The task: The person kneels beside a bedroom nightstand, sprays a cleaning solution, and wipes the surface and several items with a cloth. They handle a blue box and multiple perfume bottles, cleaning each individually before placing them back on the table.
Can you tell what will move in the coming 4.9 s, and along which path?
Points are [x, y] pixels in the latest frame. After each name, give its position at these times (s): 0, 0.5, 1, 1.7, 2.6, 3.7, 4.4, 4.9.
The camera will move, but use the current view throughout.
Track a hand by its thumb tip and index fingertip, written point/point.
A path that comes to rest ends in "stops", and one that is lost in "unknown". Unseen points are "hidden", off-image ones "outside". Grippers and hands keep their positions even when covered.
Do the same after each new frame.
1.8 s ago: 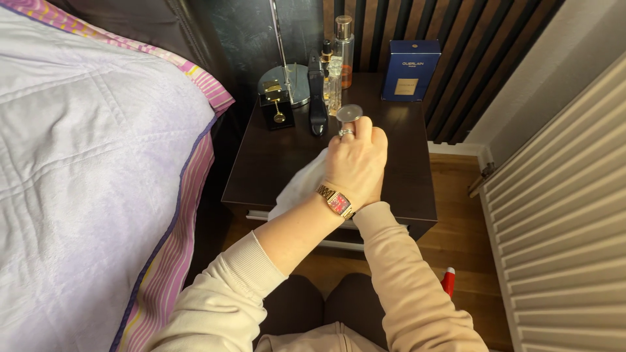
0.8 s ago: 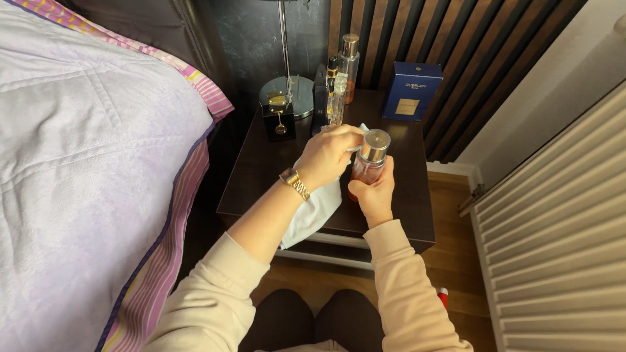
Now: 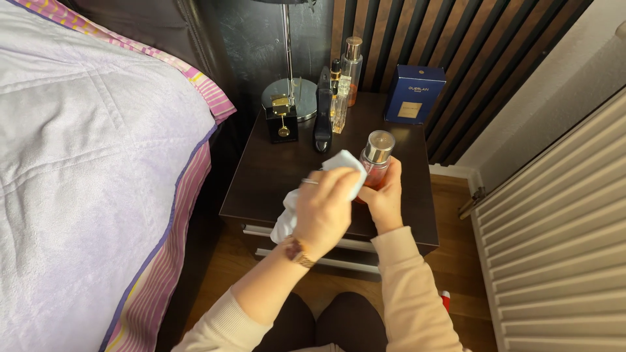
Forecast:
pale blue cleaning cloth: [305, 194] [331, 202] [343, 212] [334, 208] [299, 217] [304, 214] stops
gold-capped mist bottle with red liquid: [374, 164] [377, 167] [379, 165] [374, 165] [404, 123] [411, 111] [410, 100] [417, 100]
left hand: [347, 184]/[357, 173] [349, 141]/[342, 137] [375, 145]/[375, 142] [355, 152]/[353, 141] [332, 169]/[330, 169] [330, 166]/[328, 162] [332, 166]/[329, 162] [327, 169]/[331, 166]
right hand: [355, 186]/[373, 163] [355, 182]/[369, 161] [355, 188]/[366, 159] [356, 184]/[371, 164] [379, 143]/[403, 131] [388, 132]/[412, 123] [394, 113]/[402, 109] [347, 73]/[357, 49]

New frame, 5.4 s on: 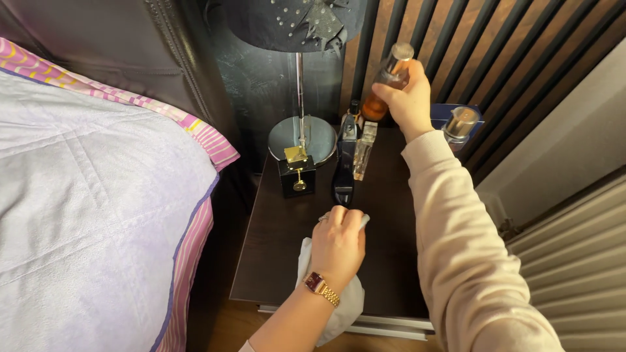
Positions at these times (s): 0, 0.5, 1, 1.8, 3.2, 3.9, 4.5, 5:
pale blue cleaning cloth: [331, 288] [337, 290] [365, 294] [388, 242] [356, 276] [359, 278] [346, 294] [350, 293]
gold-capped mist bottle with amber liquid: [387, 83] [427, 208] [444, 224] hidden [440, 214] [423, 205] [423, 209] [428, 211]
left hand: [362, 226]/[358, 223] [360, 231]/[358, 220] [403, 203]/[389, 191] [467, 218]/[476, 206] [440, 227]/[444, 223] [436, 228]/[435, 226] [396, 219]/[400, 214] [424, 211]/[423, 206]
right hand: [374, 86]/[393, 74] [404, 206]/[432, 179] [420, 224]/[447, 199] [419, 211]/[445, 194] [412, 215]/[444, 195] [399, 214]/[432, 193] [396, 216]/[430, 196] [399, 219]/[426, 198]

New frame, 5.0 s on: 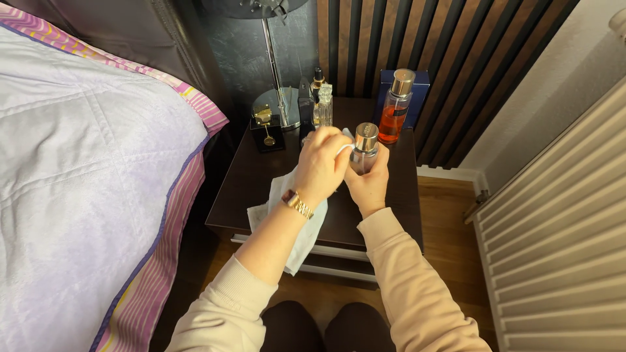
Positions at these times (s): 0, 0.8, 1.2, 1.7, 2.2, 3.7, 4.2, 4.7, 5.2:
pale blue cleaning cloth: [286, 210] [281, 198] [284, 197] [285, 196] [285, 196] [288, 202] [298, 205] [303, 204] [314, 201]
left hand: [349, 148]/[349, 144] [351, 149]/[351, 148] [352, 144]/[351, 144] [355, 149]/[355, 152] [357, 148]/[357, 148] [346, 149]/[350, 148] [346, 145]/[348, 147] [351, 142]/[356, 142] [325, 153]/[332, 147]
right hand: [341, 163]/[366, 146] [345, 165]/[365, 153] [352, 170]/[369, 155] [348, 163]/[373, 150] [353, 162]/[376, 147] [340, 161]/[358, 153] [341, 164]/[360, 154] [339, 168]/[357, 152] [345, 165]/[362, 155]

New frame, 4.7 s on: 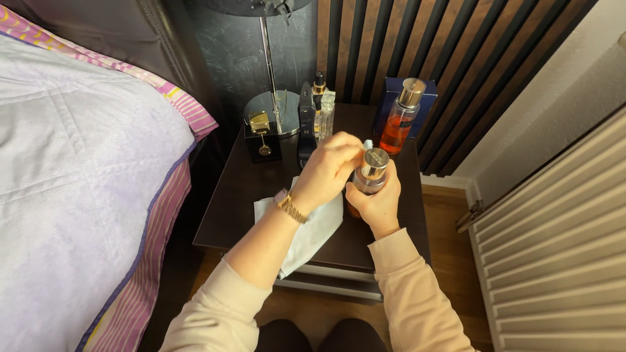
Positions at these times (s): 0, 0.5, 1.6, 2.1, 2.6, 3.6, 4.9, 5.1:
pale blue cleaning cloth: [308, 227] [323, 227] [322, 218] [314, 217] [312, 223] [319, 191] [297, 186] [273, 181]
gold-capped mist bottle with amber liquid: [369, 180] [371, 176] [365, 165] [365, 163] [367, 161] [364, 161] [392, 133] [375, 129]
left hand: [361, 159]/[367, 160] [335, 174]/[343, 167] [308, 172]/[312, 171] [302, 172]/[303, 170] [314, 182]/[302, 173] [329, 166]/[334, 162] [305, 185]/[304, 169] [279, 186]/[278, 168]
right hand: [346, 186]/[366, 169] [351, 182]/[369, 171] [342, 184]/[361, 166] [341, 184]/[355, 166] [339, 172]/[360, 162] [330, 179]/[352, 163] [368, 146]/[393, 140] [364, 149]/[386, 139]

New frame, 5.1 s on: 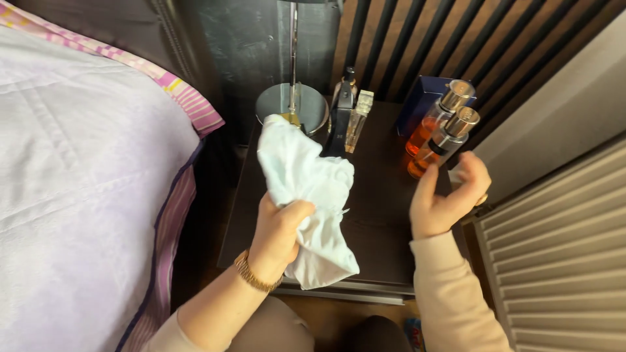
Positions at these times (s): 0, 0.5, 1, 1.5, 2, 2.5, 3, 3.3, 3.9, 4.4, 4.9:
pale blue cleaning cloth: [311, 196] [308, 200] [316, 196] [358, 153] [354, 182] [333, 176] [316, 170] [342, 190] [316, 180] [304, 182] [304, 177]
slim clear rectangular perfume bottle: [358, 121] [363, 118] [390, 138] [390, 134] [390, 130] [348, 204] [348, 184] [389, 141] [394, 123] [383, 95] [387, 91]
left hand: [322, 203]/[313, 180] [320, 215]/[307, 178] [320, 208]/[308, 175] [385, 166]/[376, 135] [345, 190]/[340, 174] [331, 172]/[328, 162] [318, 162]/[315, 147] [351, 183]/[347, 162] [317, 174]/[313, 154] [292, 179]/[299, 166] [296, 175]/[305, 166]
right hand: [422, 163]/[454, 154] [344, 133]/[366, 113] [377, 145]/[376, 131] [394, 151]/[365, 148] [411, 143]/[367, 130] [352, 180]/[336, 206] [360, 173]/[346, 194] [395, 153]/[377, 168] [385, 121]/[389, 125] [377, 99]/[385, 88] [382, 103]/[389, 90]

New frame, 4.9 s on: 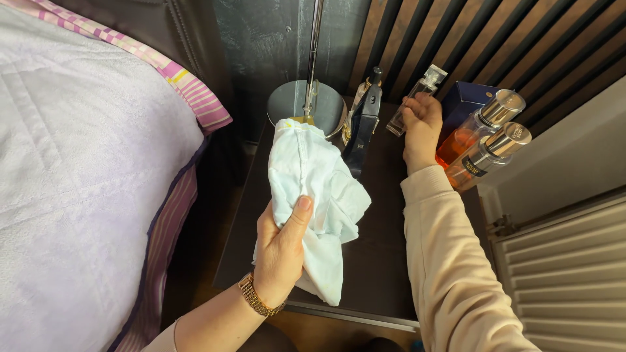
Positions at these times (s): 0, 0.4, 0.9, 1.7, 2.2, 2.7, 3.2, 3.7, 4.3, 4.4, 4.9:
pale blue cleaning cloth: [315, 200] [322, 200] [321, 202] [322, 208] [316, 208] [317, 219] [376, 189] [419, 193] [416, 205] [411, 202] [383, 176]
gold-capped mist bottle with amber liquid: [485, 157] [485, 157] [485, 157] [436, 133] [428, 120] [443, 120] stops
dark high-heel-shaped perfume bottle: [363, 130] [363, 130] [363, 130] [363, 130] [363, 130] [368, 139] [408, 215] hidden hidden hidden [450, 282]
left hand: [305, 198]/[316, 185] [313, 201]/[323, 190] [313, 205]/[322, 189] [321, 209]/[321, 181] [307, 211]/[317, 190] [313, 224]/[320, 201] [383, 204]/[364, 163] [429, 168]/[418, 154] [431, 211]/[412, 166] [427, 214]/[408, 169] [390, 164]/[379, 137]
right hand: [407, 111]/[416, 96] [404, 121]/[410, 100] [392, 159]/[408, 133] [403, 154]/[431, 148] [403, 154]/[429, 144] [345, 154]/[360, 149] [369, 208]/[381, 200] [363, 223]/[385, 193] [372, 224]/[394, 196] [371, 224]/[394, 197] [362, 242]/[398, 196]

